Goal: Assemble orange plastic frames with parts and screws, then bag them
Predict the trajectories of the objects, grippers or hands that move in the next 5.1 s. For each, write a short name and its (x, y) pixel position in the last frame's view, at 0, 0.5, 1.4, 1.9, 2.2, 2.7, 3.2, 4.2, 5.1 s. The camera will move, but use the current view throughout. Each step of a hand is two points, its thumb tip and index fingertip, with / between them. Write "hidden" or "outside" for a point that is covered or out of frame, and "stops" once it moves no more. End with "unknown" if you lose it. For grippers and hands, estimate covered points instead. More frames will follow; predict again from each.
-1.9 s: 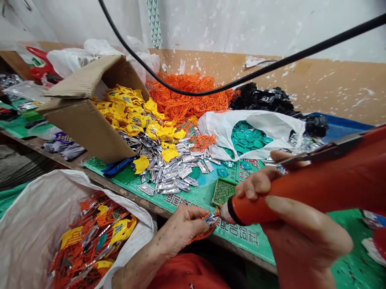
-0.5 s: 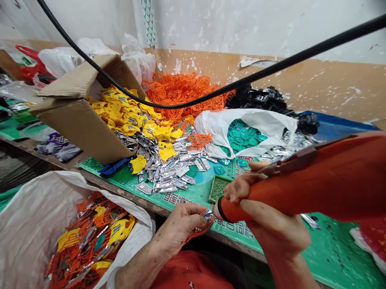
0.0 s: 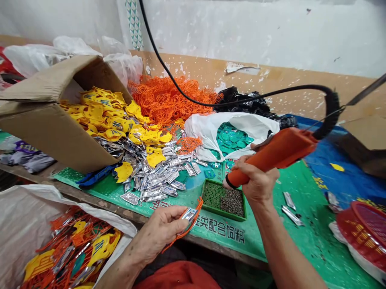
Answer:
orange electric screwdriver: (273, 155) (263, 157) (277, 153) (277, 186) (268, 194) (260, 196) (260, 198) (261, 202) (267, 208)
orange plastic frame with silver and teal parts: (187, 222) (187, 219) (185, 218) (192, 222) (192, 218) (192, 218) (193, 217) stops
left hand: (196, 220)/(200, 222) (195, 220)/(198, 223) (189, 217)/(191, 200) (196, 239)/(199, 208) (196, 232)/(198, 210) (195, 234)/(198, 211) (196, 231)/(197, 209) (197, 230)/(201, 224) (202, 226)/(204, 224)
right hand: (238, 160)/(249, 156) (232, 163)/(241, 158) (242, 160)/(251, 153) (251, 196)/(263, 173) (238, 204)/(252, 173) (236, 207)/(244, 169) (235, 207)/(243, 172) (225, 209)/(241, 175) (210, 210)/(226, 187)

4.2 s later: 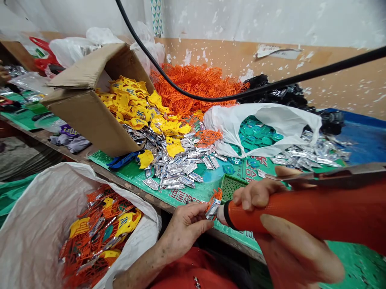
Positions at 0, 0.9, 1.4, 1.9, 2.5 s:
orange plastic frame with silver and teal parts: (212, 209) (212, 208) (208, 206) (200, 223) (180, 209)
left hand: (217, 224)/(221, 218) (221, 221)/(222, 219) (208, 213)/(213, 204) (194, 201)/(192, 189) (170, 184)/(170, 182)
right hand: (262, 210)/(284, 174) (239, 208)/(262, 185) unknown

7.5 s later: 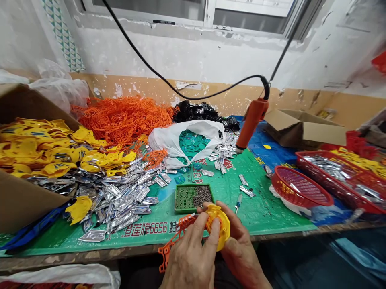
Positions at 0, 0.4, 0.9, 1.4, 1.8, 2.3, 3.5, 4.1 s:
orange electric screwdriver: (252, 124) (252, 124) (252, 124) (252, 124) (252, 124) (252, 124) (211, 137) (209, 152)
orange plastic frame with silver and teal parts: (178, 238) (178, 238) (192, 228) (198, 282) (185, 283) (180, 273) (173, 261) (175, 259)
yellow plastic hood piece: (218, 225) (218, 226) (209, 226) (200, 242) (194, 236) (185, 228) (176, 223) (177, 224)
left hand: (203, 246)/(218, 220) (202, 249)/(217, 222) (202, 260)/(216, 237) (201, 256)/(204, 253) (198, 233)/(205, 244) (187, 230)/(194, 231) (180, 225)/(183, 234) (181, 225)/(184, 231)
right hand: (230, 240)/(218, 204) (230, 244)/(217, 205) (206, 255)/(206, 206) (207, 255)/(199, 224) (194, 236)/(186, 225) (191, 231)/(187, 215) (194, 152)/(199, 140) (192, 167)/(195, 160)

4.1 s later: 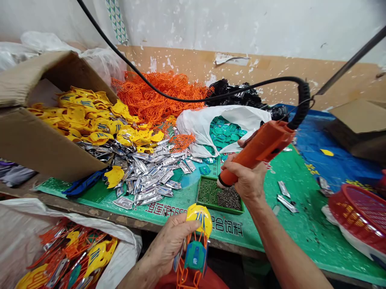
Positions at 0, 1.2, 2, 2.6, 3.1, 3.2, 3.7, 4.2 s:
orange electric screwdriver: (258, 149) (291, 162) (266, 189) (265, 193) (269, 198) (273, 200) (310, 173) (267, 154)
right hand: (226, 161)/(231, 154) (246, 171)/(261, 145) (229, 200)/(248, 159) (223, 203)/(239, 169) (223, 206)/(239, 167) (221, 208)/(238, 169) (246, 179)/(265, 152) (230, 165)/(237, 164)

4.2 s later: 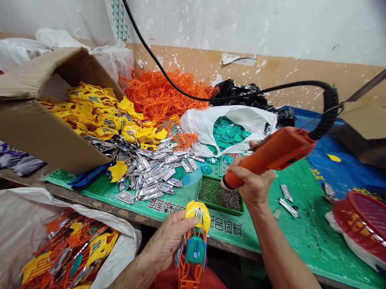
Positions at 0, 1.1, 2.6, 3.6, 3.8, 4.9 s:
orange electric screwdriver: (271, 154) (295, 173) (285, 194) (289, 203) (291, 204) (270, 157)
orange plastic frame with silver and teal parts: (194, 251) (195, 244) (196, 244) (194, 247) (194, 246) (191, 252)
left hand: (203, 218)/(205, 221) (198, 210)/(200, 213) (199, 209)/(201, 210) (199, 210)/(198, 214) (200, 210)/(199, 214) (201, 216)/(205, 222)
right hand: (233, 165)/(240, 164) (256, 184)/(274, 155) (232, 203)/(254, 164) (223, 209)/(242, 175) (225, 211)/(244, 174) (231, 166)/(237, 164)

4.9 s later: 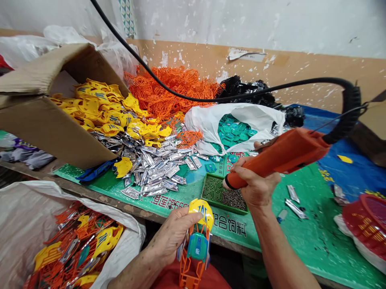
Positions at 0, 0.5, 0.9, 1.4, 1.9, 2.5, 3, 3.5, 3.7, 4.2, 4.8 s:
orange electric screwdriver: (279, 157) (275, 156) (273, 157) (309, 186) (297, 201) (294, 206) (314, 231) hidden hidden hidden outside
orange plastic frame with silver and teal parts: (195, 249) (197, 250) (200, 254) (199, 253) (198, 254) (198, 255) (198, 257) (195, 265) (194, 269) outside outside
yellow plastic hood piece: (201, 213) (202, 215) (206, 218) (206, 218) (205, 218) (205, 218) (204, 220) (202, 224) (204, 226) (206, 252) (180, 247)
left hand: (205, 214)/(209, 220) (208, 215)/(210, 223) (202, 214)/(209, 222) (201, 213)/(207, 220) (203, 214)/(205, 222) (203, 215)/(205, 223) (204, 217)/(204, 227) (202, 220)/(202, 229) (202, 222)/(203, 231) (194, 244)/(195, 250) (180, 265)/(179, 268)
right hand: (237, 165)/(243, 163) (235, 165)/(241, 163) (233, 165)/(241, 160) (269, 187)/(286, 155) (246, 211)/(264, 165) (236, 215)/(254, 177) (225, 221)/(243, 188) (227, 231)/(252, 181) (234, 234)/(261, 180) (288, 203)/(312, 178) (242, 235)/(252, 201)

